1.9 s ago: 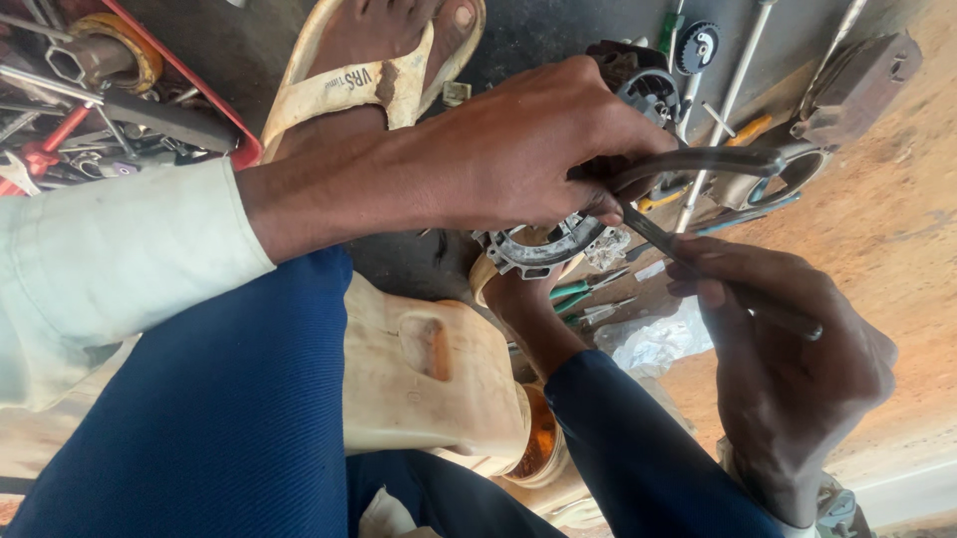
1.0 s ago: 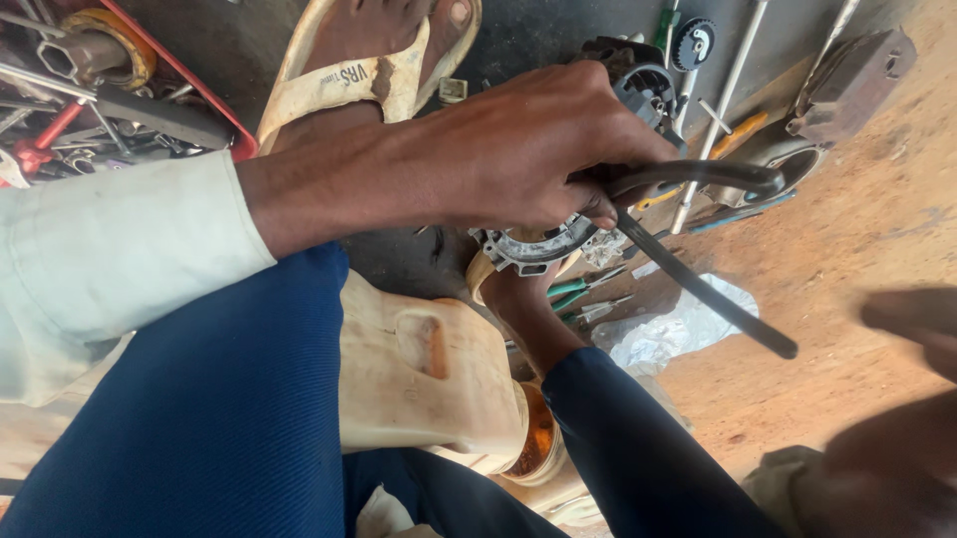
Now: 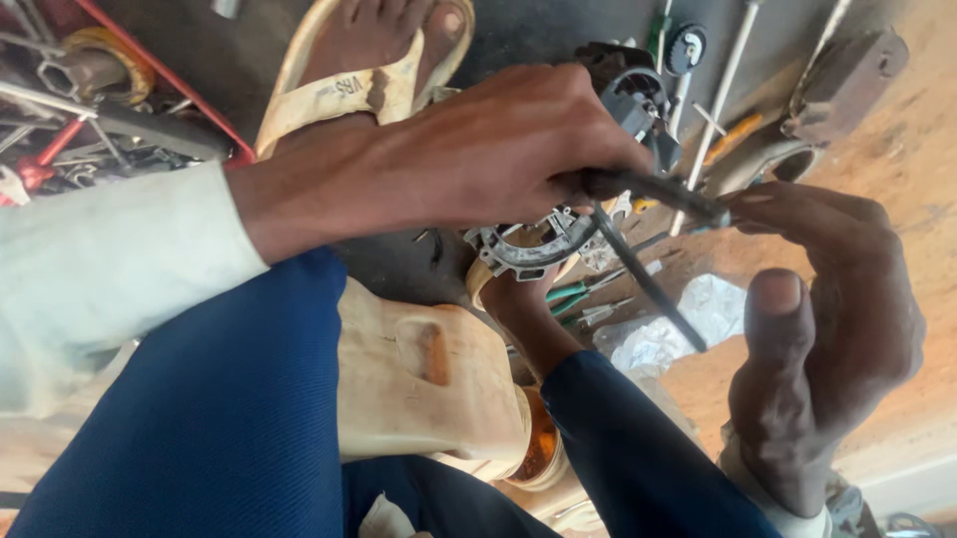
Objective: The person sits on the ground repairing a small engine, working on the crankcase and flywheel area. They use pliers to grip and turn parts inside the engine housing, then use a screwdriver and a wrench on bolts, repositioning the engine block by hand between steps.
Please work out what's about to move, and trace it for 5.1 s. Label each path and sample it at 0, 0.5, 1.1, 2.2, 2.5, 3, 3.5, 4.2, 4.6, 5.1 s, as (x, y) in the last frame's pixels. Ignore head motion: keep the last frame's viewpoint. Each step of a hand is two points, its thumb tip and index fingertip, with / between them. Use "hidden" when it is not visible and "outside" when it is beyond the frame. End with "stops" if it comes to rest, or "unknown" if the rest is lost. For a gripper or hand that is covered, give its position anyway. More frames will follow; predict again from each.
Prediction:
steel combination pliers: (610, 197) (622, 169) (597, 161) (569, 159) (567, 160) (476, 33) (529, 10) (539, 5) (524, 15) (524, 15)
green-handled screwdriver: (659, 33) (659, 33) (659, 33) (659, 33) (659, 33) (659, 33) (659, 33) (677, 11) (725, 252) (620, 299)
left hand: (604, 198)/(642, 184) (606, 174)/(605, 148) (589, 183)/(587, 138) (555, 185)/(544, 149) (553, 184)/(545, 150) outside (539, 39)/outside (542, 53)/outside (572, 188)/(582, 146) (531, 238)/(561, 188)
right hand: (764, 298)/(749, 245) (595, 220)/(595, 194) (584, 214)/(589, 189) (566, 226)/(575, 201) (589, 232)/(604, 227) (728, 166)/(726, 147) (680, 123)/(676, 91) (671, 4)/outside (715, 247)/(733, 228) (627, 320)/(644, 285)

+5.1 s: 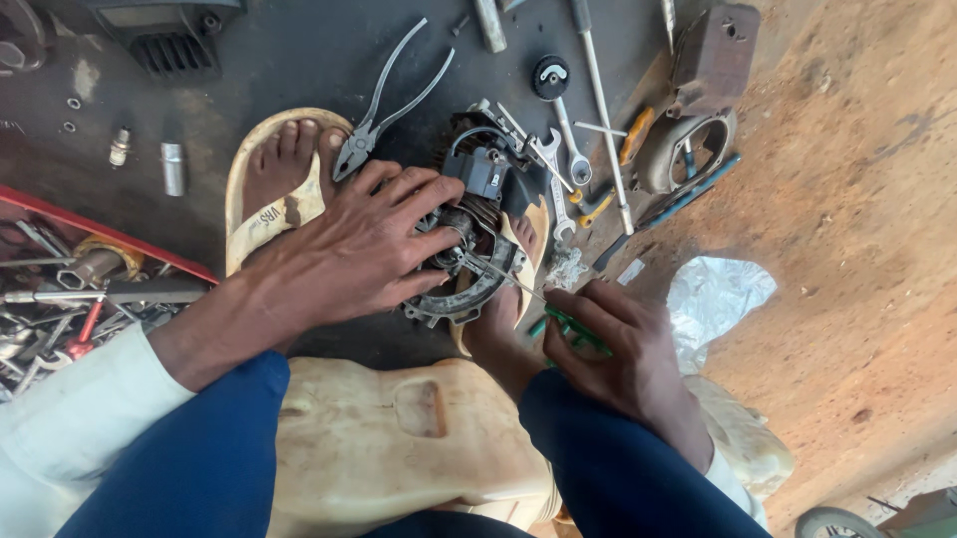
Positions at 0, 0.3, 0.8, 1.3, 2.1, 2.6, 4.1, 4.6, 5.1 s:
green-handled screwdriver: (550, 311) (542, 308) (524, 303) (536, 295) (539, 263) (538, 264) (579, 145) stops
small engine block: (473, 221) (471, 225) (469, 221) (463, 220) (465, 222) (464, 220) (451, 219) stops
left hand: (439, 283)/(450, 233) (434, 283)/(447, 234) (431, 280)/(453, 226) (415, 253)/(451, 233) (430, 247)/(433, 253) (414, 248)/(437, 242) (433, 267)/(450, 249) (445, 257)/(447, 256) (430, 240)/(464, 239)
right hand: (551, 328)/(549, 293) (547, 332)/(543, 297) (555, 344)/(534, 305) (544, 313)/(541, 288) (543, 275)/(537, 255) (543, 279)/(539, 260) (596, 178)/(598, 155) (561, 221)/(563, 208) (546, 234)/(551, 214)

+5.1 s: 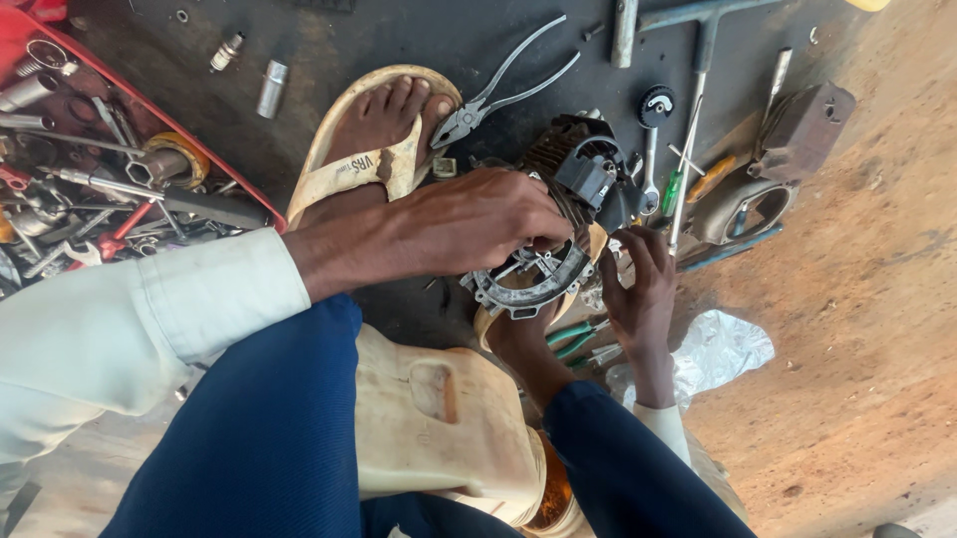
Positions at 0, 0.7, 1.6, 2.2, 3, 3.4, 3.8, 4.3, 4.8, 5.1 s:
steel combination pliers: (495, 91) (495, 91) (495, 91) (495, 91) (495, 91) (518, 87) (539, 126) (572, 190) (633, 290) (622, 292)
small engine block: (550, 218) (554, 221) (548, 223) (538, 218) (537, 221) (539, 221) (539, 220) (540, 193) stops
left hand: (531, 232)/(566, 239) (539, 244)/(562, 255) (493, 244)/(537, 237) (498, 189)/(494, 151) (519, 130)/(508, 71) (524, 105)/outside unknown
right hand: (606, 253)/(617, 235) (599, 263)/(601, 250) (549, 279)/(538, 254) (548, 273)/(539, 248) (561, 286)/(539, 256) (547, 277)/(540, 256) (556, 280)/(542, 253) (591, 299)/(622, 228) (681, 349)/(684, 338) (638, 343)/(644, 332)

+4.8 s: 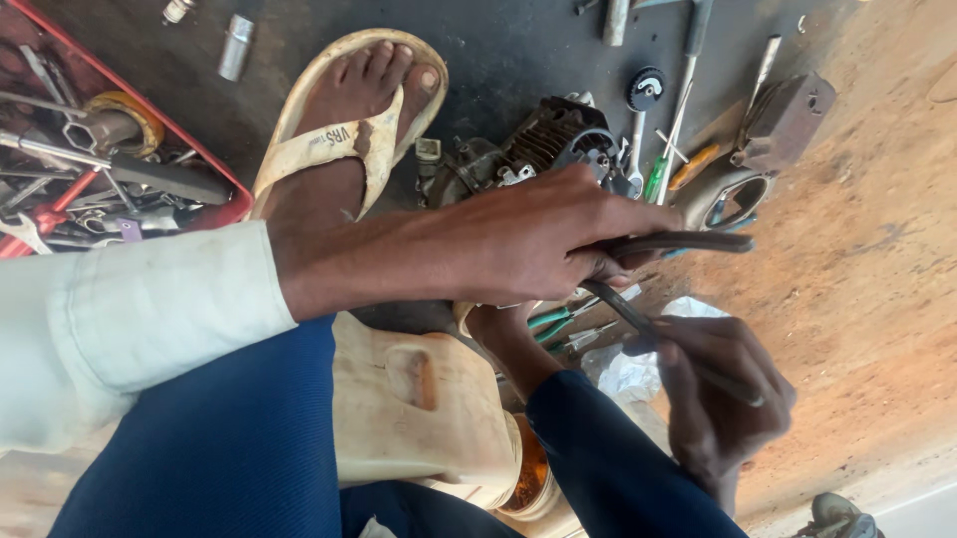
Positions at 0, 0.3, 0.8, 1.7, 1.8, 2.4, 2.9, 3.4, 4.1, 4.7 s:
steel combination pliers: (621, 272) (609, 275) (602, 283) (601, 294) (603, 298) (644, 309) (616, 259) (608, 246) (597, 241) (612, 237)
small engine block: (531, 167) (531, 167) (531, 167) (531, 167) (531, 167) (531, 167) (528, 204) stops
left hand: (619, 264)/(657, 259) (587, 260)/(648, 253) (569, 270)/(648, 264) (567, 270)/(609, 285) (566, 272)/(605, 290) (636, 291)/(748, 259) (504, 225)/(532, 210) (494, 262)/(520, 235) (490, 257)/(510, 222) (493, 258)/(498, 226)
right hand: (667, 333)/(671, 321) (623, 327)/(630, 315) (615, 335)/(628, 327) (597, 354)/(656, 327) (610, 358)/(611, 336) (682, 335)/(685, 289) (646, 265)/(669, 255) (653, 227)/(672, 232) (654, 215)/(669, 226) (659, 213)/(673, 227)

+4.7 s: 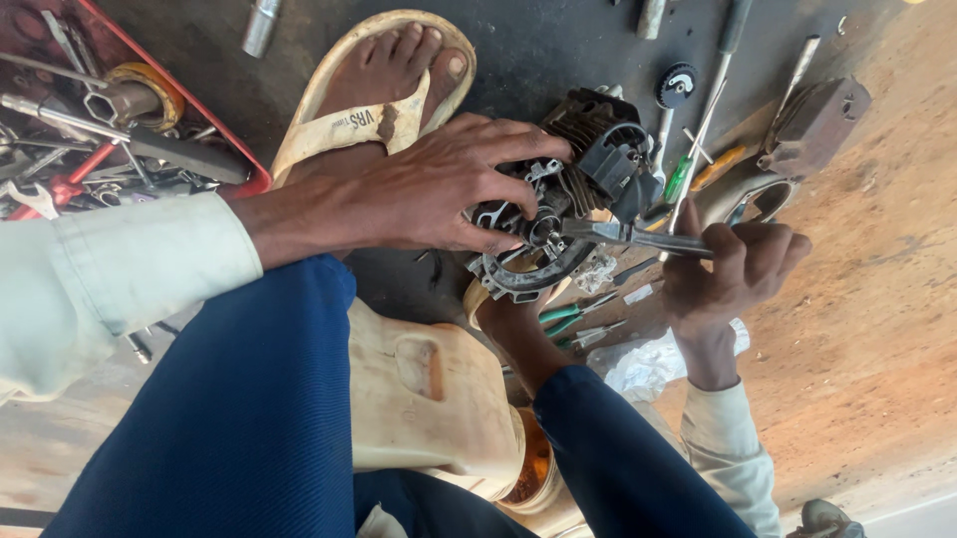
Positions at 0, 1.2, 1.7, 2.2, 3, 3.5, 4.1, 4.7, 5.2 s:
steel combination pliers: (636, 236) (616, 227) (627, 229) (618, 226) (610, 222) (641, 229) (629, 228) (633, 231) (607, 223)
right hand: (681, 213)/(695, 228) (665, 208)/(678, 220) (668, 192)/(691, 229) (674, 197)/(686, 234) (667, 202)/(676, 217) (671, 196)/(699, 231) (678, 202)/(691, 237) (671, 200)/(693, 233) (665, 202)/(675, 226)

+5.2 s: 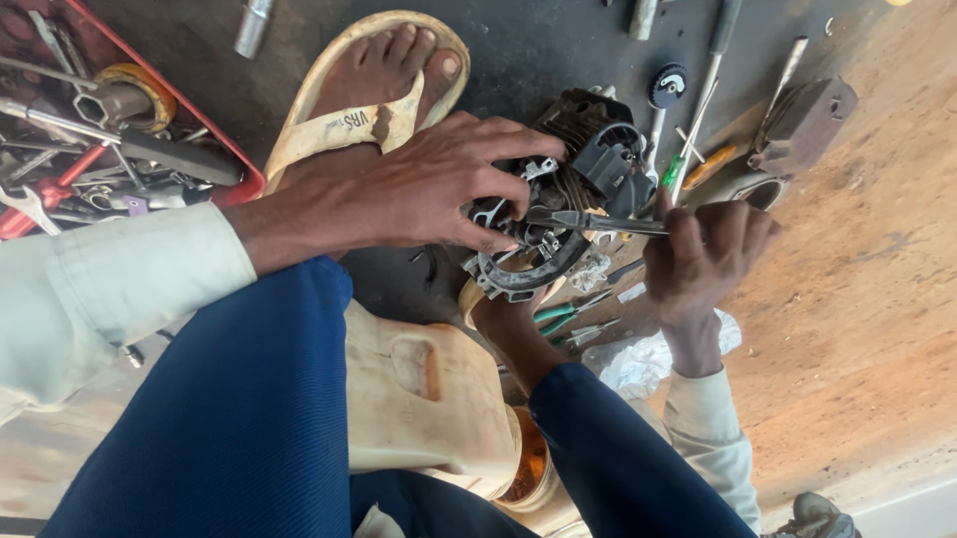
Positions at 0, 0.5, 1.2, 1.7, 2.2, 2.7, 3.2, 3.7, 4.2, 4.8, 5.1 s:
steel combination pliers: (601, 223) (634, 230) (607, 227) (651, 222) (650, 328) (642, 351) (627, 271) (615, 282) (614, 295) (604, 302) (597, 289)
small engine block: (550, 194) (550, 192) (552, 193) (551, 192) (555, 168) stops
left hand: (511, 256)/(509, 218) (508, 249)/(499, 211) (505, 254)/(494, 215) (510, 251)/(496, 214) (646, 329)/(656, 298) (654, 408)/(679, 356) (620, 266)/(679, 244) (573, 262)/(659, 245) (573, 274)/(635, 256) (578, 265)/(600, 271) (582, 294)/(628, 255)
right hand: (658, 202)/(668, 225) (662, 194)/(696, 225) (671, 206)/(667, 214) (687, 210)/(711, 237) (666, 355)/(717, 323) (695, 380)/(701, 352) (683, 351)/(689, 349) (637, 338)/(644, 332) (609, 339)/(682, 300) (653, 311)/(648, 254) (649, 312)/(651, 253)

